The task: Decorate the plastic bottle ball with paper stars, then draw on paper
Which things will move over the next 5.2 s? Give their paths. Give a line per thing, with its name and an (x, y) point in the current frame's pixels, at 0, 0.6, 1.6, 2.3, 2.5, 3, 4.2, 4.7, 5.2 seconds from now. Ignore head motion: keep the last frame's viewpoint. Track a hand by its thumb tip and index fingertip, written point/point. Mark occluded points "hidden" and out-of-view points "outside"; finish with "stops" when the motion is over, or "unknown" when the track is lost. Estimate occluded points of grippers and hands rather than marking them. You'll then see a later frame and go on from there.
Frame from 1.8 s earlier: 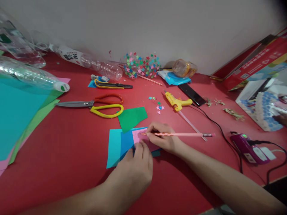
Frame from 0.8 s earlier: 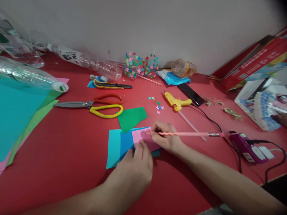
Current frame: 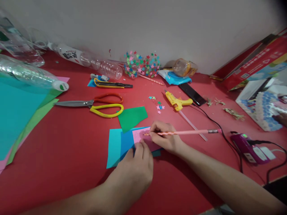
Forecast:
pink pencil with eraser: (183, 133) (181, 133) (186, 138) (180, 129) (180, 129) (181, 130) (181, 132) (181, 136) (187, 133)

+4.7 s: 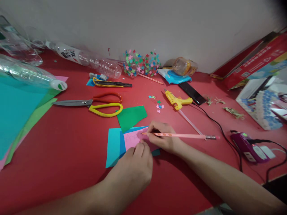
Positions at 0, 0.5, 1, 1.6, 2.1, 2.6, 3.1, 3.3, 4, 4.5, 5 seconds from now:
pink pencil with eraser: (181, 136) (186, 132) (184, 135) (188, 136) (181, 131) (183, 131) (184, 130) (185, 130) (183, 132) (181, 136) (187, 133)
right hand: (147, 134)/(151, 136) (153, 132)/(155, 134) (150, 137)/(154, 138) (153, 131)/(153, 129) (152, 135)/(152, 136) (150, 132)/(151, 134) (152, 132)/(153, 133) (153, 133)/(154, 135) (151, 134)/(152, 136) (147, 134)/(149, 136) (152, 132)/(154, 134)

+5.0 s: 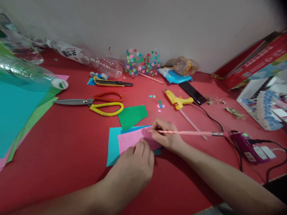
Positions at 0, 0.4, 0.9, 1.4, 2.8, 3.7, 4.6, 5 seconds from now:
pink pencil with eraser: (187, 133) (187, 133) (186, 136) (185, 125) (185, 128) (185, 130) (189, 131) (190, 131)
right hand: (153, 131)/(154, 134) (153, 132)/(155, 134) (152, 136)/(152, 137) (154, 125)/(155, 128) (153, 129)/(156, 131) (152, 131)/(154, 133) (154, 129)/(156, 132) (155, 129)/(157, 132)

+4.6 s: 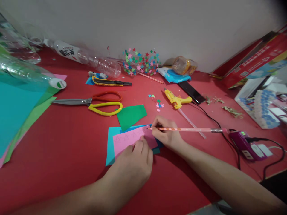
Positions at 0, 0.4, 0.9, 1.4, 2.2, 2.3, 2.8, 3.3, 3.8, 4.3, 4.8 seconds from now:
pink pencil with eraser: (187, 130) (189, 130) (187, 132) (185, 126) (185, 126) (184, 127) (177, 142) (174, 147) (175, 139) (178, 139) (167, 135)
small pink paper: (135, 140) (135, 140) (135, 140) (135, 140) (135, 139) (135, 139) (135, 139) (134, 140) (138, 137) (140, 131) (131, 108)
small dark blue paper: (128, 130) (128, 130) (128, 130) (128, 130) (128, 130) (128, 130) (128, 130) (128, 130) (128, 130) (138, 146) (139, 137)
left hand: (141, 157)/(147, 147) (142, 158)/(148, 147) (142, 158)/(146, 148) (141, 157)/(147, 148) (141, 157)/(147, 148) (141, 157)/(147, 147) (139, 156)/(146, 146) (146, 158)/(150, 148) (149, 162)/(151, 153) (151, 163)/(152, 156) (150, 161)/(151, 153)
right hand: (154, 128)/(155, 131) (154, 129)/(156, 131) (152, 133)/(153, 135) (153, 130)/(155, 132) (153, 129)/(154, 132) (152, 129)/(153, 132) (150, 124)/(145, 123) (146, 130)/(145, 127) (149, 123)/(148, 122) (154, 118)/(153, 117) (149, 114)/(147, 109)

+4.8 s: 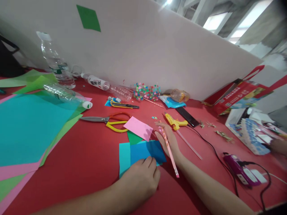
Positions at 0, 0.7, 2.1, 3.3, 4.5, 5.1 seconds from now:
pink pencil with eraser: (170, 151) (185, 148) (176, 149) (183, 152) (176, 155) (182, 155)
small dark blue paper: (147, 152) (156, 155) (154, 156) stops
left hand: (155, 177)/(156, 169) (149, 170)/(152, 164) (149, 175)/(152, 165) stops
right hand: (156, 132)/(154, 128) (157, 140)/(153, 144) (151, 152)/(154, 154) (154, 153)/(158, 153) (149, 153)/(152, 156) (151, 149)/(156, 152)

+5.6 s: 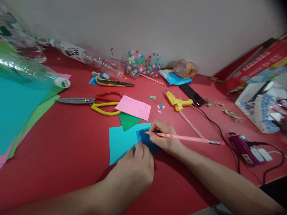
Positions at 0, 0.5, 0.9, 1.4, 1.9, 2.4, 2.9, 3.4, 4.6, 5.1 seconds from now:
pink pencil with eraser: (184, 138) (182, 142) (181, 143) (180, 139) (183, 129) (184, 138) (180, 131) (180, 132) (183, 133) (179, 138)
left hand: (145, 160)/(148, 151) (145, 160)/(147, 150) (144, 160)/(147, 150) (145, 160)/(147, 150) (141, 161)/(144, 155) (142, 162)/(148, 149) stops
right hand: (148, 133)/(154, 135) (145, 138)/(151, 141) (144, 141)/(149, 144) (145, 139)/(150, 141) (150, 128)/(154, 130) (150, 135)/(151, 136) (149, 136)/(152, 137) (148, 131)/(150, 134) (149, 134)/(153, 137) (145, 135)/(147, 138)

